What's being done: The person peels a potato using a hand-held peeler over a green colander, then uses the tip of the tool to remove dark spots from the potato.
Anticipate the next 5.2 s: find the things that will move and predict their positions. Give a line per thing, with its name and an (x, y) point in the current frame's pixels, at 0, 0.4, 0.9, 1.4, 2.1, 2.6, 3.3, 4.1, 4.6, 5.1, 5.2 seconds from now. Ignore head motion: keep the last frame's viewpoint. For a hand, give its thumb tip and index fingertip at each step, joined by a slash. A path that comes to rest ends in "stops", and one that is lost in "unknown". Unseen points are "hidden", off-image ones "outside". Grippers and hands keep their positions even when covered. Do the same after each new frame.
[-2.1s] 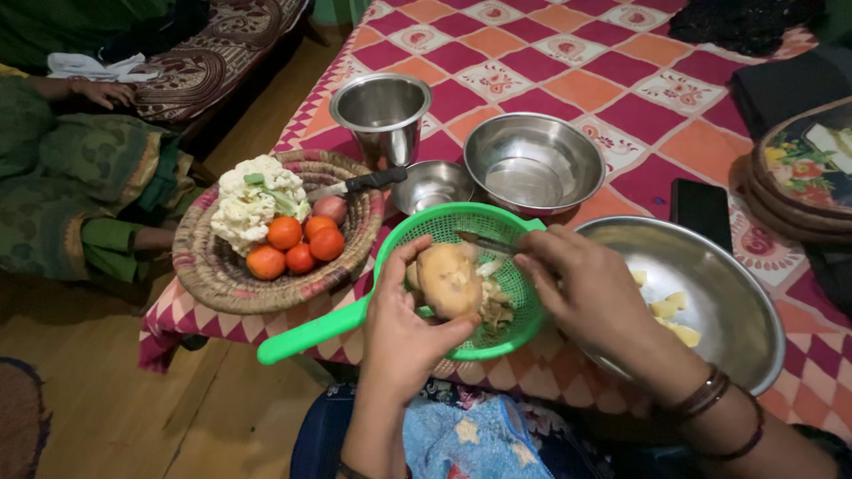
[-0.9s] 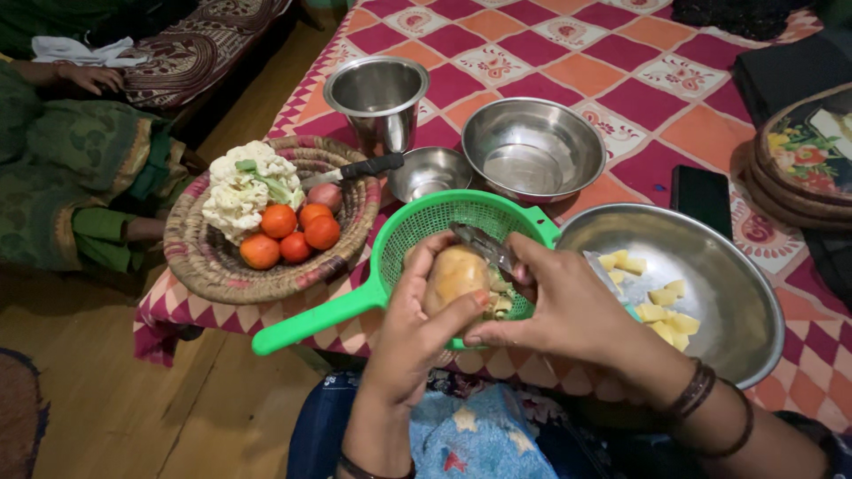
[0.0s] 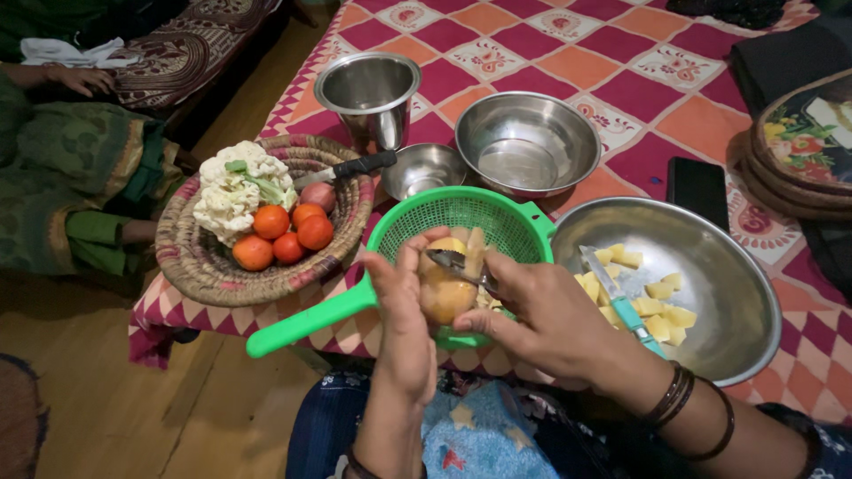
large potato: (446, 282) (458, 287) (466, 287) (446, 286) (443, 293) (459, 296) (427, 285) (448, 291) (456, 295) (425, 276) (422, 280)
metal peeler with pink handle: (466, 269) (482, 250) (481, 246) (465, 268) (455, 285) (479, 253) (443, 319) (474, 262) (477, 258) (443, 304) (451, 289)
left hand: (359, 257)/(445, 230) (430, 260)/(451, 238) (428, 267)/(454, 246) (406, 251)/(434, 239) (414, 272)/(433, 246) (433, 269)/(458, 248) (384, 274)/(411, 254) (415, 262)/(436, 238) (427, 260)/(455, 242) (390, 263)/(405, 244) (387, 262)/(400, 244)
right hand: (465, 325)/(471, 268) (465, 344)/(503, 266) (465, 335)/(486, 261) (458, 334)/(485, 285) (454, 332)/(474, 300) (461, 355)/(498, 258) (448, 340)/(470, 315) (457, 350)/(502, 280) (458, 354)/(497, 281) (445, 327)/(462, 315) (453, 319)/(479, 320)

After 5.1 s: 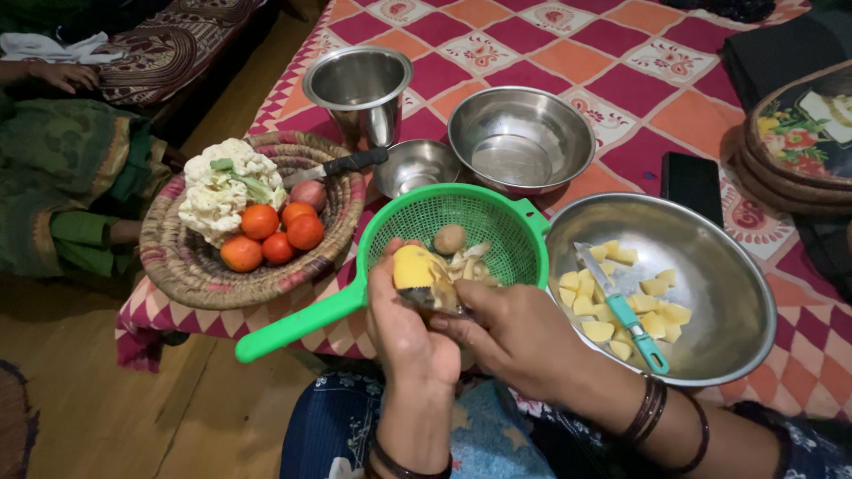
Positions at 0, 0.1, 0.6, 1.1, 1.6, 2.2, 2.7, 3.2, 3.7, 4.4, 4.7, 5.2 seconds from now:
large potato: (419, 274) (416, 279) (424, 284) (436, 291) (418, 281) (408, 288) (447, 297) (417, 279) (423, 281) (451, 288) stops
metal peeler with pink handle: (437, 302) (445, 287) (471, 265) (454, 276) (440, 302) (473, 266) (470, 255) (455, 275) (491, 246) (476, 243) stops
left hand: (383, 261)/(399, 242) (380, 260)/(394, 242) (389, 258)/(403, 240) (380, 251)/(416, 250) (352, 251)/(385, 251) (350, 257)/(380, 242) (425, 254)/(431, 241) (379, 261)/(381, 248) (393, 256)/(395, 240) (429, 254)/(450, 223) (425, 253)/(441, 219) (433, 258)/(456, 252)
right hand: (439, 326)/(456, 313) (447, 317)/(473, 318) (462, 305)/(501, 289) (446, 342)/(477, 282) (444, 324)/(467, 329) (465, 309)/(504, 289) (455, 354)/(487, 281) (459, 304)/(481, 326) (515, 202)/(503, 278) (454, 348)/(458, 253) (453, 350)/(448, 245) (458, 347)/(458, 253)

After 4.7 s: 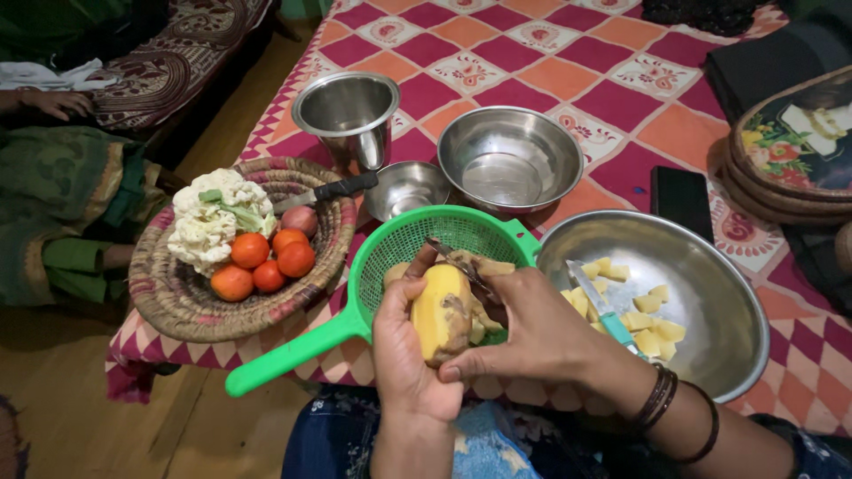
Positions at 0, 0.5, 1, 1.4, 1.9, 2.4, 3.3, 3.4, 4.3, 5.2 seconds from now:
large potato: (442, 313) (448, 316) (417, 300) (421, 308) (450, 317) (422, 305) (448, 319) (450, 320) (423, 312) (421, 304)
metal peeler with pink handle: (466, 267) (463, 268) (433, 315) (459, 277) (458, 274) (441, 309) (460, 276) (459, 274) (471, 271) (427, 332)
left hand: (417, 279)/(432, 244) (425, 283)/(448, 276) (387, 291)/(396, 270) (392, 291)/(395, 262) (422, 298)/(446, 271) (391, 286)/(404, 272) (405, 287)/(436, 272) (409, 291)/(438, 271) (389, 287)/(398, 267) (386, 291)/(396, 270)
right hand: (446, 380)/(439, 271) (451, 375)/(451, 277) (433, 341)/(457, 331) (473, 278)/(471, 308) (440, 375)/(473, 296) (437, 337)/(447, 326) (442, 377)/(479, 292) (443, 376)/(474, 293) (486, 268)/(502, 318) (436, 355)/(464, 340)

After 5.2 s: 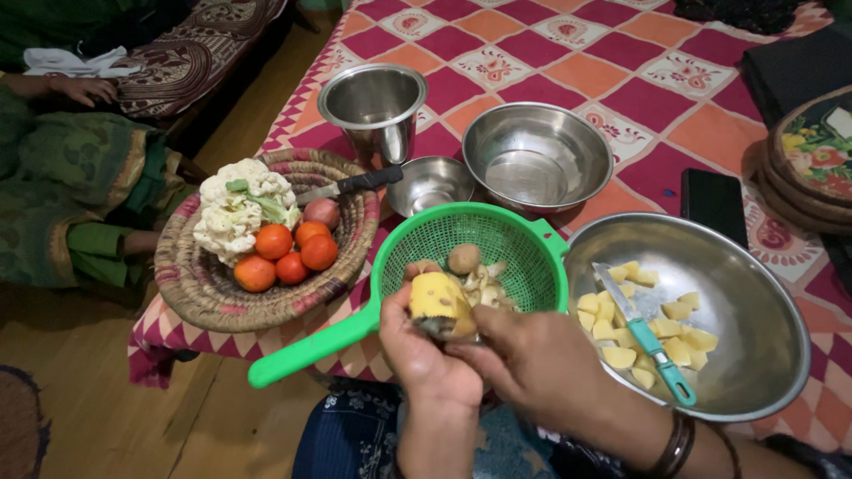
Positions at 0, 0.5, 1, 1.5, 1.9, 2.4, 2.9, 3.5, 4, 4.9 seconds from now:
large potato: (439, 301) (439, 308) (467, 315) (436, 304) (439, 302) (453, 300) (418, 292) (460, 297) (461, 295) (449, 287)
metal peeler with pink handle: (446, 330) (485, 284) (486, 270) (479, 277) (492, 279) (480, 277) (481, 281) (485, 270) (481, 280) (494, 268)
left hand: (404, 287)/(414, 266) (399, 281)/(410, 260) (443, 274)/(464, 265) (396, 283)/(402, 271) (409, 285)/(412, 272) (418, 286)/(423, 270) (377, 290)/(374, 279) (426, 281)/(435, 268) (428, 290)/(454, 269) (419, 276)/(427, 269)
right hand: (455, 353)/(483, 339) (508, 274)/(519, 316) (468, 375)/(507, 285) (500, 302)/(479, 318) (486, 319)/(516, 308) (469, 334)/(498, 302) (494, 307)/(469, 301) (462, 345)/(500, 305) (469, 328)/(500, 300) (480, 307)/(522, 306)

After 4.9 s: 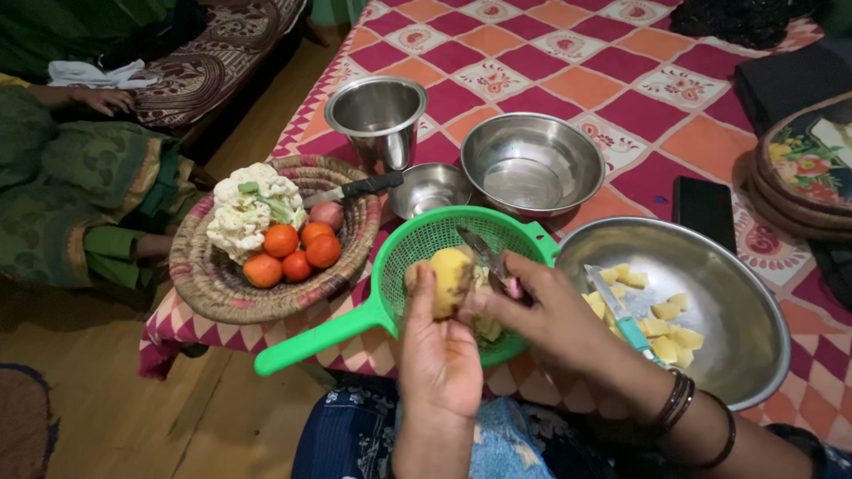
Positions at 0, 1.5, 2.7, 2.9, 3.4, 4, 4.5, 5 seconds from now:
large potato: (449, 281) (435, 274) (431, 264) (442, 269) (460, 267) (464, 282) (454, 284) (448, 279)
metal peeler with pink handle: (491, 263) (489, 267) (490, 260) (486, 265) (505, 251) (493, 262) (480, 268) (488, 268)
left hand: (420, 270)/(427, 264) (407, 270)/(428, 258) (416, 265)/(398, 234) (428, 266)/(415, 233) (436, 268)/(433, 221) (429, 275)/(449, 251) (408, 276)/(434, 265) (416, 267)/(427, 251)
right hand: (478, 300)/(518, 300) (509, 247)/(507, 305) (474, 306)/(500, 289) (470, 313)/(507, 298) (493, 291)/(493, 279) (483, 317)/(513, 294) (480, 296)/(505, 318) (476, 311)/(498, 297)

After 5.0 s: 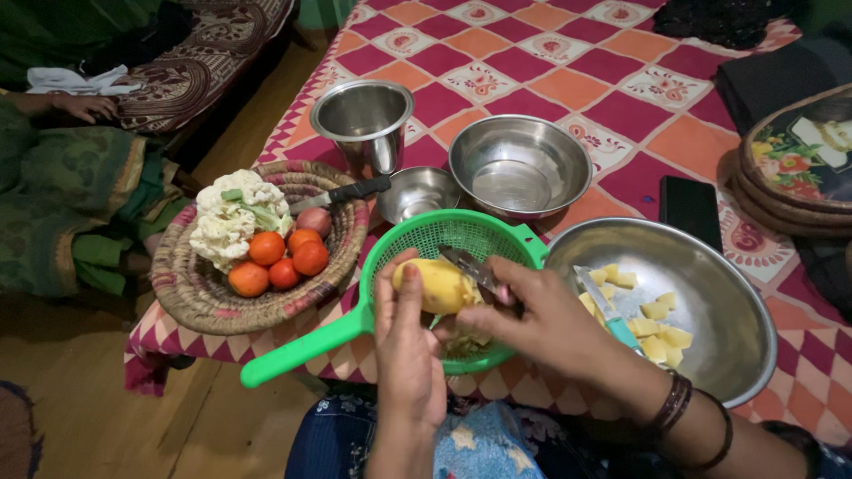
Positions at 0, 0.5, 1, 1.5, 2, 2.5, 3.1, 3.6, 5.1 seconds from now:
large potato: (437, 286) (445, 304) (426, 291) (428, 301) (432, 294) (449, 298) (400, 282) (383, 284) (436, 259)
metal peeler with pink handle: (477, 274) (467, 283) (470, 259) (473, 276) (453, 312) (469, 269) (457, 271) (468, 284) (500, 287)
left hand: (404, 275)/(415, 258) (424, 275)/(432, 272) (395, 275)/(411, 275) (406, 280)/(415, 267) (414, 282)/(417, 273) (414, 285)/(428, 273) (368, 284)/(379, 265) (350, 286)/(370, 269) (437, 269)/(428, 257)
right hand: (465, 318)/(488, 303) (460, 340)/(488, 293) (489, 288)/(481, 308) (461, 321)/(492, 306) (470, 333)/(480, 308) (458, 323)/(495, 288) (482, 288)/(496, 290) (471, 294)/(497, 295) (615, 299)/(597, 271)

